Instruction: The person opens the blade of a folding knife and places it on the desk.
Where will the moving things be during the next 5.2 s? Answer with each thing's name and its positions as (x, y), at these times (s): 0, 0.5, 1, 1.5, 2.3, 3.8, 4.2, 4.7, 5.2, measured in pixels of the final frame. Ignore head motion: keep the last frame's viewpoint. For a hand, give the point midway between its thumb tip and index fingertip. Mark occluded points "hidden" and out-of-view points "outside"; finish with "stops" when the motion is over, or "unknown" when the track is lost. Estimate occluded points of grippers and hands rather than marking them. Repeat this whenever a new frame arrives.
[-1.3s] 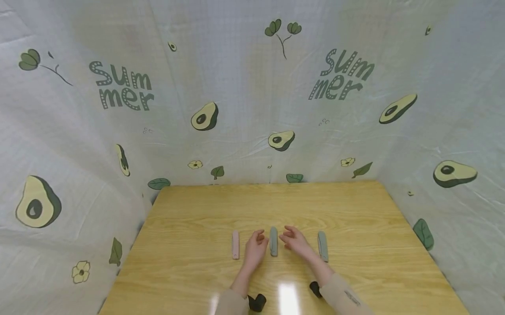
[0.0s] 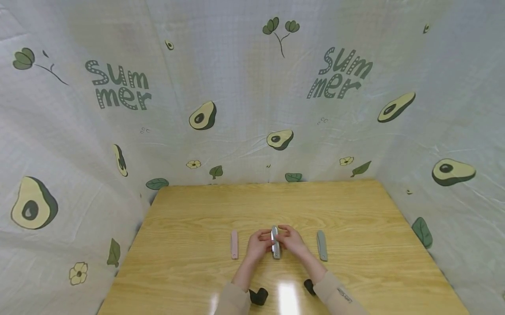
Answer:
left hand: (275, 240) (275, 240) (274, 239) (273, 238) (268, 236) (264, 233) (261, 233) stops
right hand: (279, 235) (277, 235) (279, 235) (282, 234) (287, 232) (297, 233) (298, 233) stops

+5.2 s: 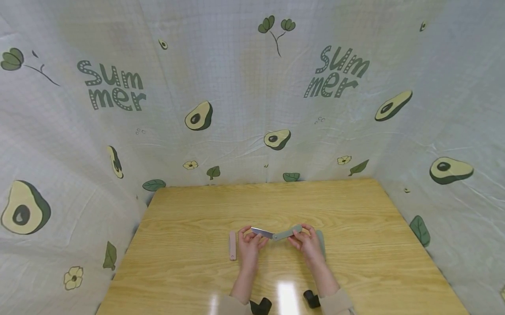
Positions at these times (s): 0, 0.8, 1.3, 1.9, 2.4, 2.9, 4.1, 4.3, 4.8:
left hand: (256, 234) (256, 232) (257, 234) (253, 234) (257, 232) (258, 238) (227, 245) stops
right hand: (300, 231) (301, 230) (301, 232) (300, 232) (302, 231) (298, 234) (251, 242) (245, 244) (241, 247)

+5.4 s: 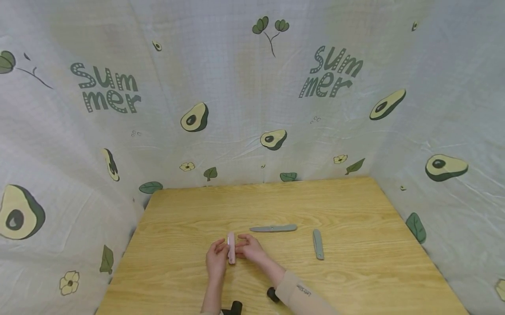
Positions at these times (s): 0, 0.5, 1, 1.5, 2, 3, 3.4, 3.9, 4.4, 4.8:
pink folding knife: (232, 248) (241, 245) (259, 243) (268, 243) (270, 243) (274, 245) stops
left hand: (226, 246) (236, 241) (255, 237) (265, 238) (266, 237) (264, 238) (261, 238) stops
right hand: (237, 247) (243, 239) (259, 235) (268, 234) (271, 234) (278, 233) (280, 233) (285, 232) (288, 232) (291, 233)

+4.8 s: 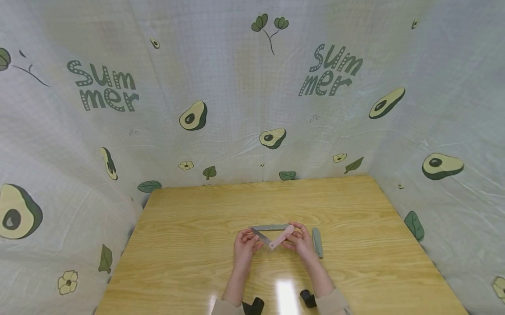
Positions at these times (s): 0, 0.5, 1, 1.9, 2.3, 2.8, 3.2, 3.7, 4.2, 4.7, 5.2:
left hand: (257, 237) (254, 238) (254, 238) (254, 241) (248, 242) (249, 243) (251, 251) (252, 255) (266, 245) (311, 239) (317, 238)
right hand: (291, 232) (293, 232) (295, 233) (297, 236) (295, 233) (298, 239) (297, 245) (297, 250) (316, 237) (336, 236) (333, 237)

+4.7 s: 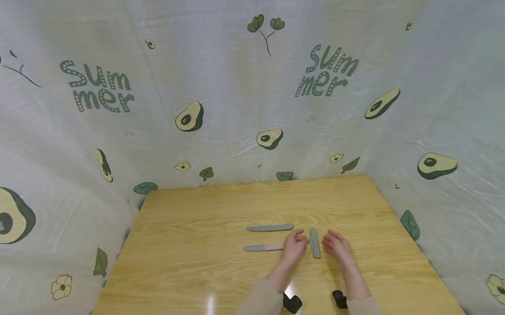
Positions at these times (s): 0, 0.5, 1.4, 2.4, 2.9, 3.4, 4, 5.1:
green folding knife: (315, 243) (315, 244) (300, 245) (279, 251) (279, 250) stops
left hand: (309, 239) (314, 238) (299, 238) (277, 243) (276, 242) (273, 240) (269, 239) (261, 239)
right hand: (333, 236) (330, 237) (306, 235) (281, 239) (282, 239) (285, 237) (288, 236) (293, 236)

